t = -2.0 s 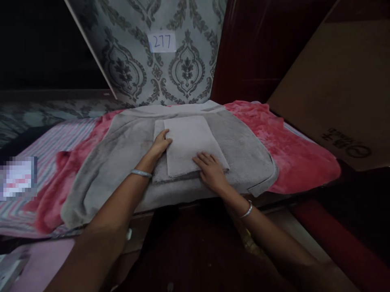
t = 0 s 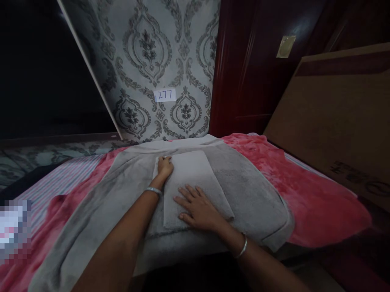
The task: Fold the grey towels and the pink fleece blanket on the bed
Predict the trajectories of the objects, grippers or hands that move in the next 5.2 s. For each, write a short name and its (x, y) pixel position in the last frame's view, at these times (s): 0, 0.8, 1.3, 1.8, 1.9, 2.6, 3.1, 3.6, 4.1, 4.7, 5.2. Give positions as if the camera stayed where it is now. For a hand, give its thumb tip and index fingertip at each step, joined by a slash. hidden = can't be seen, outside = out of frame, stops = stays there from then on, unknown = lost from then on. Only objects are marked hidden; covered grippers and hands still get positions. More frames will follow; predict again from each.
left hand: (171, 163)/(171, 157) (180, 165)/(177, 158) (171, 159)/(171, 158) (171, 159)/(171, 159) (170, 159)/(171, 159) (167, 157)/(169, 156) (183, 169)/(179, 161) (184, 175)/(178, 165) (186, 218)/(188, 197) (182, 220)/(186, 200) (180, 220)/(185, 201)
right hand: (181, 217)/(173, 200) (188, 164)/(188, 158) (189, 164)/(189, 158) (158, 214)/(154, 203) (158, 217)/(152, 204) (159, 210)/(153, 199) (187, 165)/(188, 158) (187, 166)/(188, 159) (187, 165)/(187, 157) (179, 163)/(178, 159) (180, 161)/(179, 157)

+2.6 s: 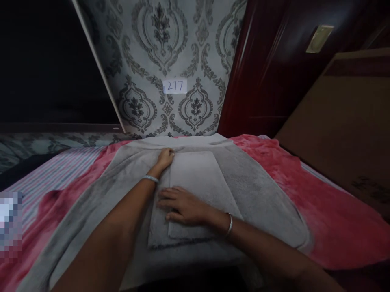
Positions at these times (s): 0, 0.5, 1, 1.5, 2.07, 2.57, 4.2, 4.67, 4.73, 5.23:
small grey towel: (194, 191) (193, 195) (193, 195) (193, 195) (192, 196) (193, 194) (185, 209) (185, 201) (185, 200) (186, 206)
left hand: (173, 155)/(174, 154) (190, 170)/(185, 161) (191, 178)/(184, 165) (193, 228)/(196, 203) (190, 231)/(194, 207) (187, 230)/(193, 208) unknown
right hand: (164, 218)/(157, 204) (194, 166)/(195, 158) (194, 167)/(195, 159) (194, 166)/(194, 157) (184, 162)/(183, 158) (186, 161)/(185, 156) (221, 241)/(204, 231) (243, 245)/(238, 238) (244, 249)/(237, 236) (226, 225)/(223, 238)

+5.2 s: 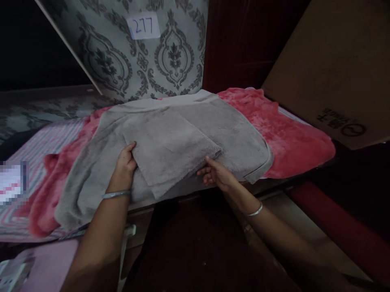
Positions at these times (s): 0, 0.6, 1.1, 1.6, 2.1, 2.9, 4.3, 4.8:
small grey towel: (169, 149) (170, 151) (170, 151) (170, 152) (170, 152) (170, 152) (201, 160) (203, 160)
left hand: (137, 142)/(139, 139) (137, 144)/(139, 140) (134, 145)/(132, 141) (178, 157)/(175, 143) (171, 146)/(170, 135) (149, 147)/(145, 137) (156, 140)/(154, 139) (176, 131)/(172, 134)
right hand: (202, 156)/(200, 165) (198, 161)/(203, 169) (203, 160)/(206, 173) (180, 160)/(179, 146) (182, 160)/(179, 146) (203, 147)/(204, 137) (239, 157)/(237, 155) (236, 156)/(235, 151)

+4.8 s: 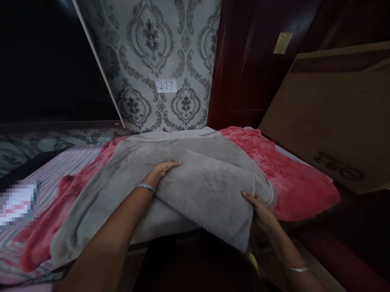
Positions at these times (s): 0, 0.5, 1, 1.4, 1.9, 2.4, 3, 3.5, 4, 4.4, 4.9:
small grey towel: (208, 193) (188, 167) (178, 181) (182, 180) stops
left hand: (185, 162)/(180, 164) (149, 149)/(147, 149) (148, 161)/(145, 153) (164, 167)/(162, 159) (165, 166)/(162, 158) (166, 165)/(163, 157) (164, 166)/(161, 158) (161, 168)/(159, 160) (161, 167)/(160, 160) (152, 178)/(152, 167) (152, 181)/(153, 170)
right hand: (241, 191)/(241, 187) (224, 151)/(221, 144) (200, 158)/(198, 149) (173, 165)/(174, 157) (205, 157)/(205, 151) (189, 186)/(191, 172) (207, 174)/(204, 163) (165, 163)/(164, 156) (201, 155)/(204, 150) (175, 162)/(176, 153) (182, 172)/(185, 160)

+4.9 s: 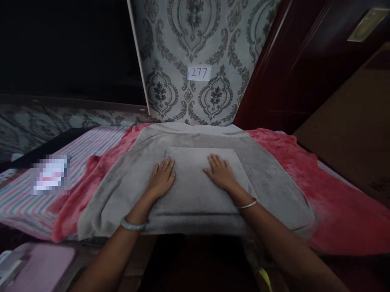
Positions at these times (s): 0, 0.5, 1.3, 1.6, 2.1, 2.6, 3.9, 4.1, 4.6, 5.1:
left hand: (173, 174)/(174, 162) (175, 173)/(175, 160) (183, 188)/(184, 174) (182, 189)/(183, 175) (182, 169)/(180, 158) (181, 170)/(180, 159) (187, 199)/(187, 182) (186, 199)/(187, 182) (185, 193)/(186, 180) (192, 161)/(188, 151)
right hand: (205, 169)/(208, 157) (228, 176)/(232, 164) (242, 194)/(242, 180) (209, 168)/(208, 156) (184, 158)/(184, 150) (223, 155)/(226, 150) (174, 159)/(172, 151) (180, 172)/(175, 164) (241, 183)/(237, 172) (207, 157)/(208, 149)

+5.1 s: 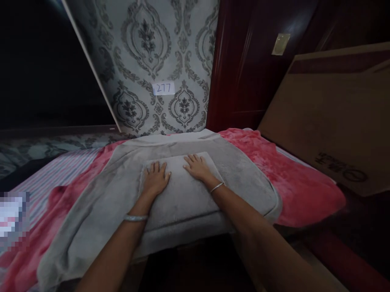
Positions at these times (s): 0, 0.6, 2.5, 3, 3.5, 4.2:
small grey towel: (182, 187) (182, 187) (182, 184) (181, 186) (178, 161) (182, 180)
right hand: (183, 165)/(184, 157) (209, 164)/(210, 157) (191, 216)/(181, 195) (198, 216)/(186, 197) (217, 186)/(210, 182) (211, 174)/(205, 178)

